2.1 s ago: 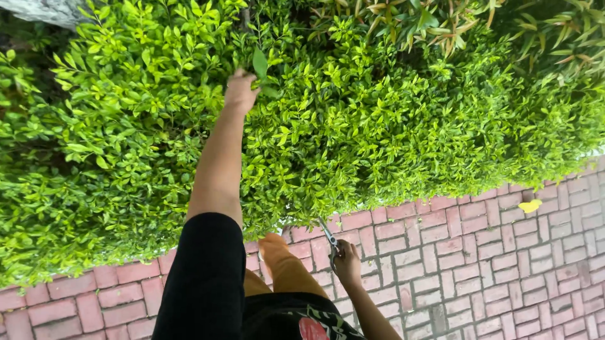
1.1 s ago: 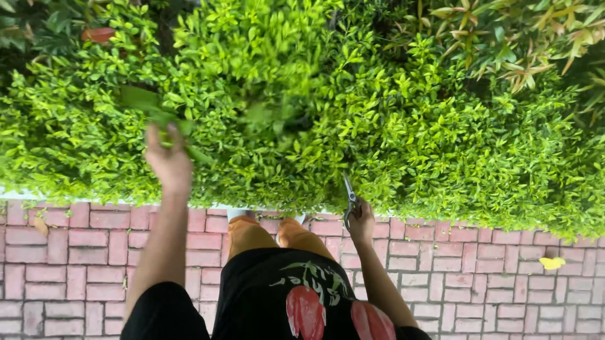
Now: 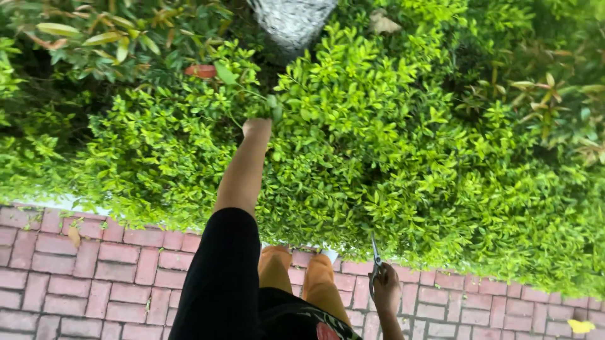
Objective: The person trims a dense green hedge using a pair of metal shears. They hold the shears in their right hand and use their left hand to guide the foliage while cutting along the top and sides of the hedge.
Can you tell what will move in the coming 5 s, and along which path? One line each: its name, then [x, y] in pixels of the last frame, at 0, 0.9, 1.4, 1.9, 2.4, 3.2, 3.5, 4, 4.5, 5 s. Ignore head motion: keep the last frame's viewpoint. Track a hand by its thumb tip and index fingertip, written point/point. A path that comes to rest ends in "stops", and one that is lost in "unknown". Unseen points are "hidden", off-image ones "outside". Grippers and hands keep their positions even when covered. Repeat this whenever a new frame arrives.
metal shears: [377, 263] [326, 227] [319, 227] [317, 231] [347, 197] [394, 179] [397, 175] [398, 171] [396, 164] [396, 155]
broad-leaved weed sprig: [246, 94] [232, 99] [70, 156] hidden hidden hidden hidden hidden hidden hidden
left hand: [263, 131]/[264, 124] [250, 107]/[249, 105] [88, 165]/[77, 153] [105, 68]/[87, 52] [273, 147]/[275, 138] [364, 165]/[370, 162] [379, 164]/[388, 162] [374, 157]/[379, 146] [375, 144]/[379, 141] [362, 130]/[365, 127]
right hand: [374, 273]/[384, 262] [326, 241]/[333, 229] [324, 238]/[327, 224] [318, 236]/[323, 226] [336, 209]/[355, 197] [396, 191]/[404, 178] [400, 186]/[404, 173] [400, 184]/[408, 170] [397, 178]/[405, 163] [396, 170]/[404, 153]

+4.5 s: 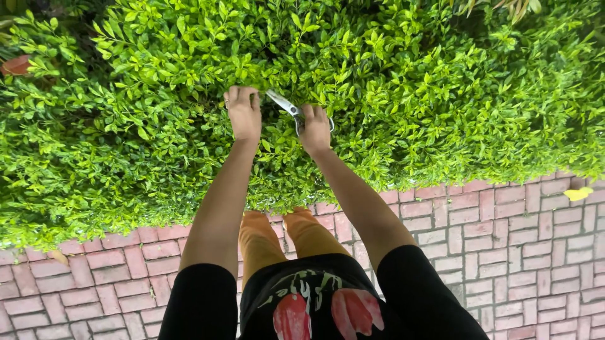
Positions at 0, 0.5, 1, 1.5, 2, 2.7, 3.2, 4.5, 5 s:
metal shears: [294, 110] [290, 100] [276, 87] [287, 106] [261, 120] [325, 168] [373, 192] [409, 204] [397, 197]
left hand: [257, 97]/[256, 92] [237, 85]/[238, 80] [256, 74]/[254, 65] [210, 122]/[207, 120] [238, 122]/[233, 122] [297, 159]/[295, 156] [292, 156]/[291, 140] [355, 189]/[361, 181] [342, 204]/[353, 188]
right hand: [302, 126]/[303, 106] [298, 117]/[298, 95] [285, 103]/[284, 81] [298, 116]/[294, 100] [278, 121]/[269, 110] [336, 176]/[335, 162] [370, 201]/[382, 190] [411, 216]/[418, 197] [406, 208]/[405, 191]

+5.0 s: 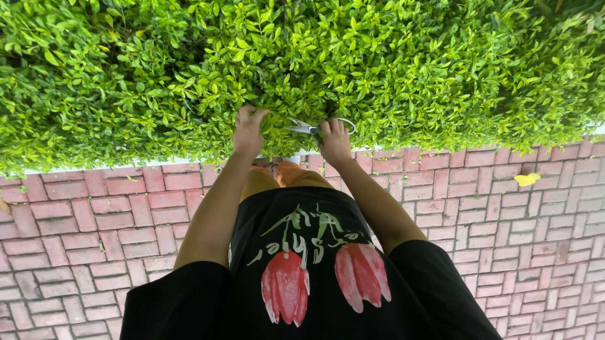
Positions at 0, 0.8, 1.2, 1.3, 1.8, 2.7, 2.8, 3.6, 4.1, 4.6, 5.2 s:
metal shears: [314, 130] [306, 127] [312, 126] [312, 126] [304, 104] [281, 61] [278, 58] [276, 11] outside outside outside
left hand: [255, 130]/[266, 113] [274, 111]/[275, 100] [264, 99]/[266, 98] [262, 101]/[264, 97] [254, 84]/[245, 74] [241, 57]/[240, 55] [240, 53]/[238, 51] outside outside outside [192, 9]/outside
right hand: [323, 142]/[321, 123] [308, 146]/[315, 124] [318, 140]/[318, 121] [319, 141]/[320, 121] [310, 119]/[312, 99] [285, 84]/[293, 59] [284, 71]/[290, 57] [278, 29]/[286, 10] [250, 17]/outside outside outside

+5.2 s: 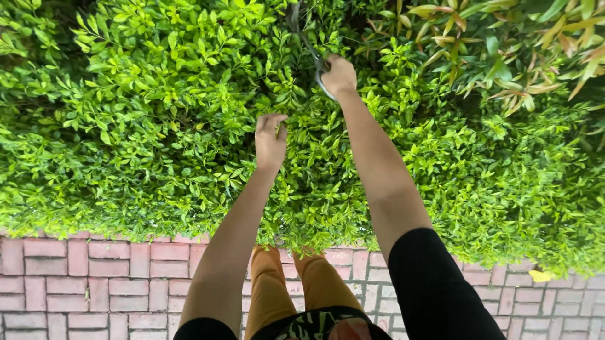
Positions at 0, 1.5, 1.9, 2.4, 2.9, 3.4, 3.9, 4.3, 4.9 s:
metal shears: [319, 62] [284, 65] [294, 56] [365, 148] [342, 149] [309, 129] [335, 170] [387, 210] [393, 205]
left hand: [283, 127]/[285, 116] [280, 130]/[284, 121] [277, 135]/[282, 126] [320, 148]/[330, 130] [306, 135]/[309, 127] [277, 125]/[278, 119] [303, 143]/[304, 140] [341, 173]/[345, 171] [370, 172]/[375, 169]
right hand: [322, 70]/[328, 61] [273, 70]/[293, 64] [291, 66]/[300, 57] [369, 162]/[374, 140] [353, 160]/[350, 143] [321, 140]/[316, 121] [344, 181]/[344, 165] [380, 227]/[397, 207] [388, 223]/[407, 203]

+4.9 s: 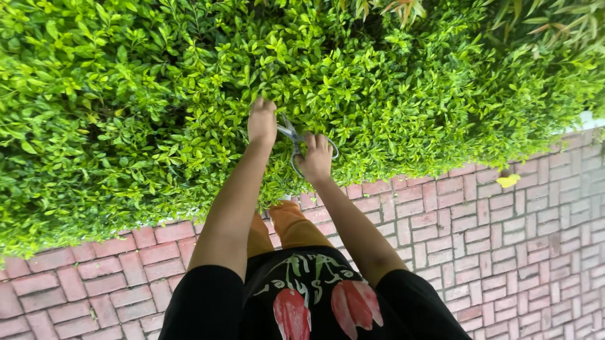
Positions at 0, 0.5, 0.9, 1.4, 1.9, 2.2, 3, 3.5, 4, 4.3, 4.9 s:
metal shears: [296, 138] [285, 125] [283, 136] [293, 144] [300, 171] [310, 170] [297, 162] [288, 167] [305, 182] [303, 185] [298, 190]
left hand: [270, 113]/[273, 109] [250, 87]/[247, 81] [254, 45]/[249, 45] outside [248, 54]/[250, 47] [241, 98]/[247, 89] [257, 184]/[257, 175] [257, 176]/[257, 170] [275, 187]/[279, 181] [265, 183]/[265, 180] [240, 184]/[244, 180]
right hand: [297, 157]/[306, 132] [296, 138]/[292, 117] [295, 151]/[293, 131] [300, 160]/[301, 140] [307, 184]/[306, 167] [310, 185]/[315, 164] [307, 175]/[304, 159] [301, 175]/[298, 163] [317, 192]/[312, 176] [313, 193]/[309, 176] [308, 201]/[304, 182]

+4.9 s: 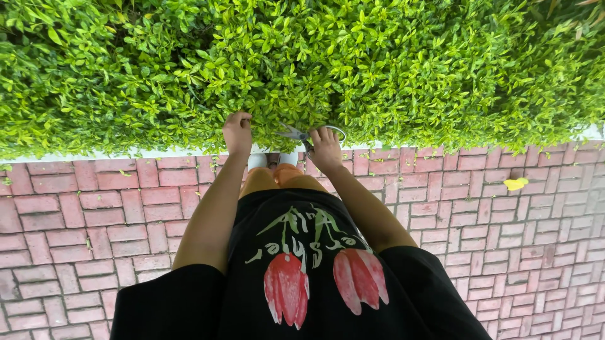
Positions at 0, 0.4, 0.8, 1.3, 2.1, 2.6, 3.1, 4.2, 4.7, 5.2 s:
metal shears: [303, 136] [295, 131] [330, 150] [311, 135] [303, 137] [301, 123] [275, 108] [259, 104] [267, 96] [244, 80]
left hand: [245, 119]/[249, 115] [270, 123]/[270, 120] [265, 123]/[267, 117] [270, 131]/[268, 123] [256, 125]/[253, 122] [262, 112]/[259, 103] [226, 88]/[220, 70] [217, 81]/[218, 78] [229, 79]/[219, 63] [212, 70]/[211, 68]
right hand: [312, 150]/[311, 128] [309, 137]/[304, 127] [331, 156]/[338, 143] [320, 141]/[317, 126] [308, 150]/[312, 131] [307, 137]/[309, 118] [279, 126]/[285, 102] [268, 114]/[268, 99] [271, 114]/[278, 90] [256, 96]/[257, 75]

